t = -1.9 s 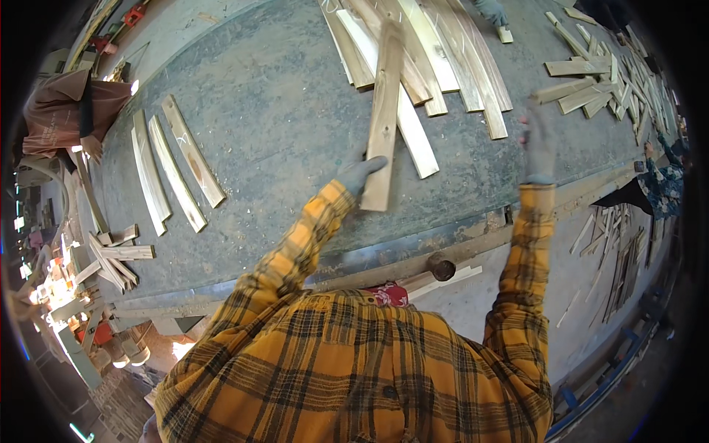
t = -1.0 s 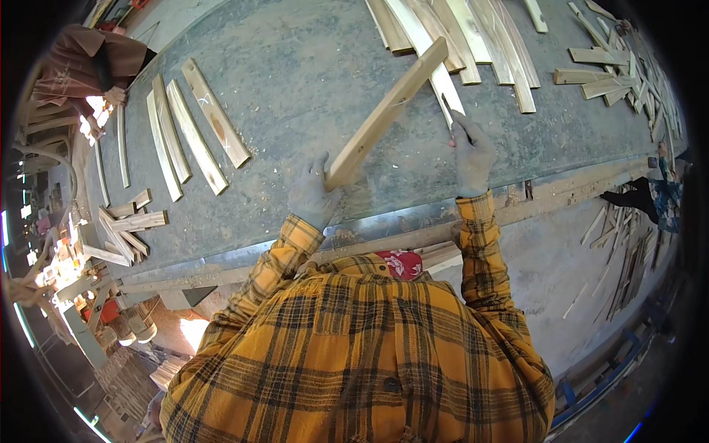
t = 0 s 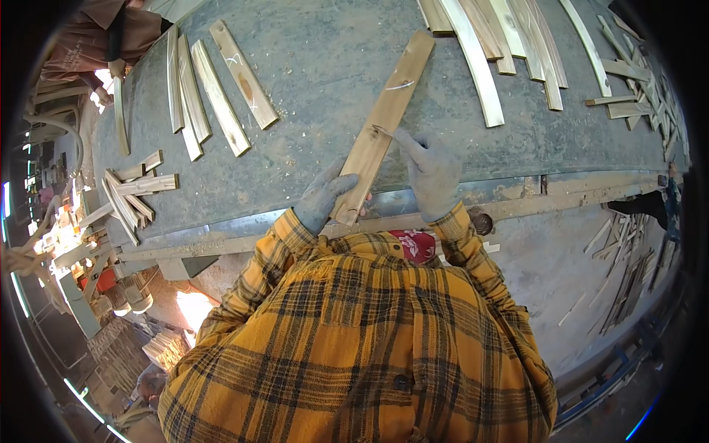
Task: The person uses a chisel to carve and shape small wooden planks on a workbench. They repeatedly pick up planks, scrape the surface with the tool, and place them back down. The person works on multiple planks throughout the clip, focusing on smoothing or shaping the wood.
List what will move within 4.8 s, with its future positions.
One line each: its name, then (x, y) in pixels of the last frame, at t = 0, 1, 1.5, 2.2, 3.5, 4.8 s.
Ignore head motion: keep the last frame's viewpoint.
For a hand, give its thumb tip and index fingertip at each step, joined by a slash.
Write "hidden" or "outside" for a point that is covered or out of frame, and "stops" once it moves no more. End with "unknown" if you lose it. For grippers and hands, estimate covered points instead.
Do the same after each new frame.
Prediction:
small metal chisel: (384, 132) (367, 143) (396, 100) (373, 96) (379, 136) (340, 188)
brown knotted wooden plank: (383, 124) (370, 132) (363, 131) (263, 178) (335, 168) (381, 113)
left hand: (355, 172)/(362, 164) (336, 171)/(351, 170) (322, 174)/(339, 180) (256, 237)/(256, 223) (292, 210)/(303, 197) (342, 131)/(368, 147)
right hand: (409, 154)/(400, 134) (397, 160)/(384, 142) (411, 124)/(405, 107) (391, 118)/(385, 103) (405, 157)/(391, 141) (368, 213)/(355, 193)

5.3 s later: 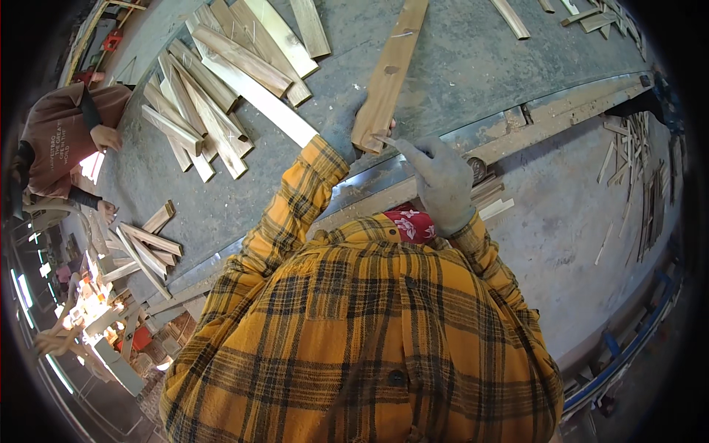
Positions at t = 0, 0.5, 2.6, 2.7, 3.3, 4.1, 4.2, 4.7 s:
small metal chisel: (382, 138) (381, 133) (383, 95) (382, 95) (410, 64) (398, 58) (401, 55) (386, 61)
brown knotted wooden plank: (391, 70) (385, 72) (368, 88) (366, 88) (359, 95) (360, 97) (363, 96) (412, 57)
left hand: (357, 92)/(387, 103) (356, 91)/(385, 102) (335, 116)/(367, 129) (335, 116)/(367, 130) (317, 140)/(353, 149) (319, 144)/(354, 152) (320, 143)/(354, 152) (385, 101)/(414, 112)
right hand: (418, 163)/(400, 142) (416, 159)/(398, 139) (412, 115)/(399, 100) (416, 115)/(401, 99) (422, 78)/(418, 66) (423, 72)/(412, 61) (424, 71)/(412, 59) (434, 90)/(432, 93)

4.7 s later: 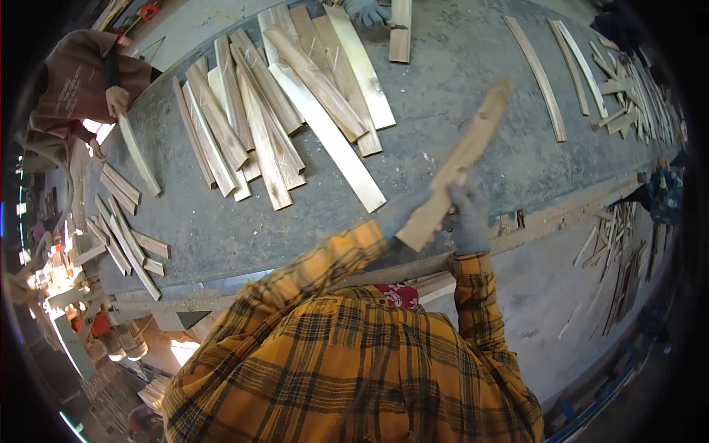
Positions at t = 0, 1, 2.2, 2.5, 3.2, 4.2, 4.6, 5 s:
small metal chisel: (427, 148) (399, 157) (387, 201) (349, 196) (457, 273) (428, 241) (425, 247) (422, 253)
brown knotted wooden plank: (459, 162) (567, 83) (567, 83) (567, 83) hidden hidden hidden hidden
pale plank with large dark knot: (361, 66) (359, 117) (356, 167) (349, 176) (436, 234) (458, 252) (462, 255) (464, 251)
left hand: (423, 186)/(440, 198) (370, 169)/(380, 162) (332, 231)/(313, 206) (331, 244)/(309, 215) (364, 276)/(368, 250) (390, 280)/(391, 257) (392, 284)/(393, 260) (386, 284)/(389, 257)
right hand: (460, 184)/(457, 185) (399, 170)/(398, 161) (402, 222)/(396, 209) (373, 213)/(364, 201) (469, 285)/(468, 283) (433, 268)/(437, 255) (434, 278)/(436, 260) (431, 276)/(436, 261)

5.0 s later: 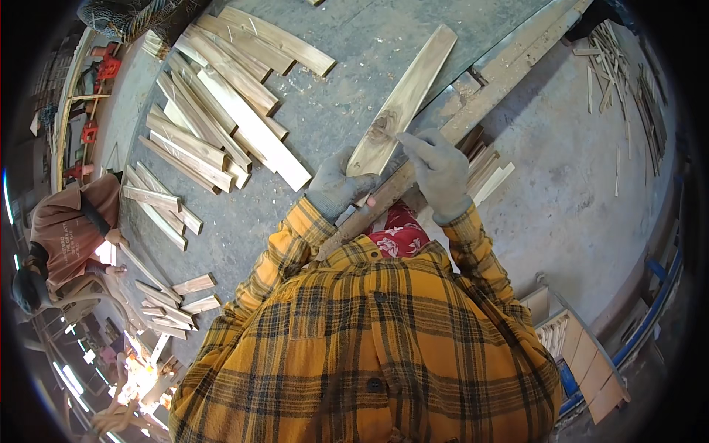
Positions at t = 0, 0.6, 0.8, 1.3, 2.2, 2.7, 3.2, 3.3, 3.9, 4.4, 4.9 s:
small metal chisel: (389, 134) (379, 139) (437, 148) (428, 174) (371, 139) (352, 141) (328, 165) (332, 162) (331, 148) (323, 160) (310, 173)
pale plank with large dark knot: (402, 100) (400, 105) (389, 107) (384, 109) (375, 114) (371, 119) (361, 124) (360, 126) (353, 126) (343, 133) (340, 138)
left hand: (376, 178)/(372, 158) (368, 184)/(362, 160) (357, 185)/(353, 163) (353, 187)/(349, 165) (341, 198)/(338, 174) (335, 204)/(334, 182) (326, 209)/(326, 185) (325, 211)/(324, 187) (316, 214)/(315, 187) (309, 215)/(312, 192) (305, 225)/(308, 198)
right hand: (413, 151)/(404, 133) (407, 158)/(397, 143) (448, 166)/(444, 158) (440, 181)/(436, 175) (386, 163)/(377, 145) (379, 169)/(369, 151) (362, 184)/(349, 166) (362, 182)/(350, 163) (357, 178)/(346, 156) (358, 186)/(344, 166) (344, 200)/(328, 180)

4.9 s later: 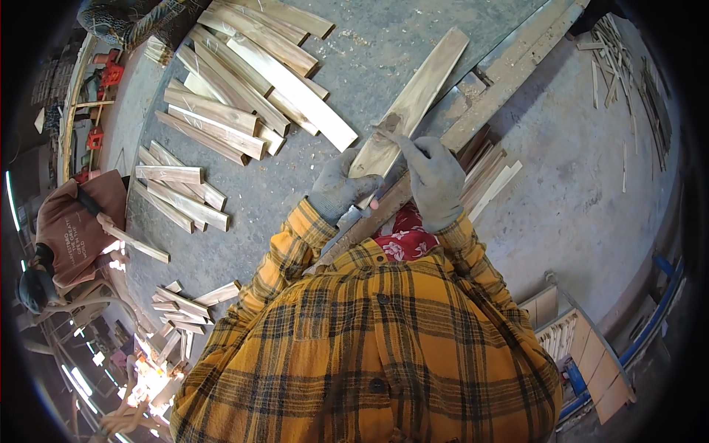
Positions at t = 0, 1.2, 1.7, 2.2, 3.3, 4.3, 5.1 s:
small metal chisel: (384, 133) (371, 146) (364, 148) (373, 142) hidden hidden hidden
pale plank with large dark knot: (410, 104) (393, 108) (382, 116) (371, 121) (368, 78) outside outside
left hand: (380, 179)/(376, 158) (348, 182)/(343, 155) (347, 187)/(340, 160) (345, 189)/(346, 169) (365, 180)/(362, 155) (284, 150)/(284, 140) (278, 142)/(276, 132)
right hand: (413, 158)/(402, 138) (398, 175)/(386, 155) (394, 167)/(383, 147) (388, 165)/(379, 147) (388, 165)/(390, 153) outside outside

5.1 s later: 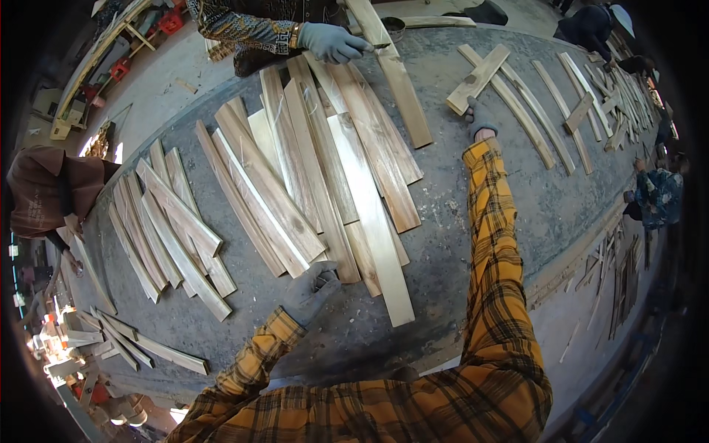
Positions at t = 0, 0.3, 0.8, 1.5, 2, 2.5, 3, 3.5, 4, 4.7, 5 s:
small metal chisel: hidden hidden (359, 324) hidden hidden (440, 344) (395, 335) (345, 321) (295, 304) (274, 291) (311, 308)
tan wooden plank: (319, 177) (319, 177) (351, 220) (519, 199) (533, 144) stops
long whitish wooden plank: (372, 216) (372, 216) (372, 216) (372, 216) (391, 222) (405, 264) (227, 221) (172, 224) stops
light chalk-marked plank: hidden hidden hidden hidden (301, 208) (278, 215) (233, 278) (221, 285) stops
brown plank with chalk loop: hidden hidden hidden hidden (316, 177) (316, 177) (316, 177) (308, 151) (253, 353) (236, 368) (245, 350)
left hand: (336, 284)/(334, 267) (330, 287)/(325, 268) (335, 280)/(362, 276) (352, 317)/(346, 288) (313, 203)/(304, 188) (336, 163)/(334, 148) (251, 235)/(249, 216) (280, 277)/(273, 261) (261, 384)/(265, 367) (243, 388)/(251, 375) (242, 383)/(226, 357)
right hand: (467, 94)/(467, 100) (441, 135)/(448, 137) (363, 331)/(373, 306) (514, 254)/(510, 250) (411, 314)/(418, 301) (409, 361)/(408, 343) (261, 318)/(260, 295) (332, 220)/(355, 196) (315, 317)/(300, 304) (294, 307)/(282, 293) (315, 323)/(312, 313)

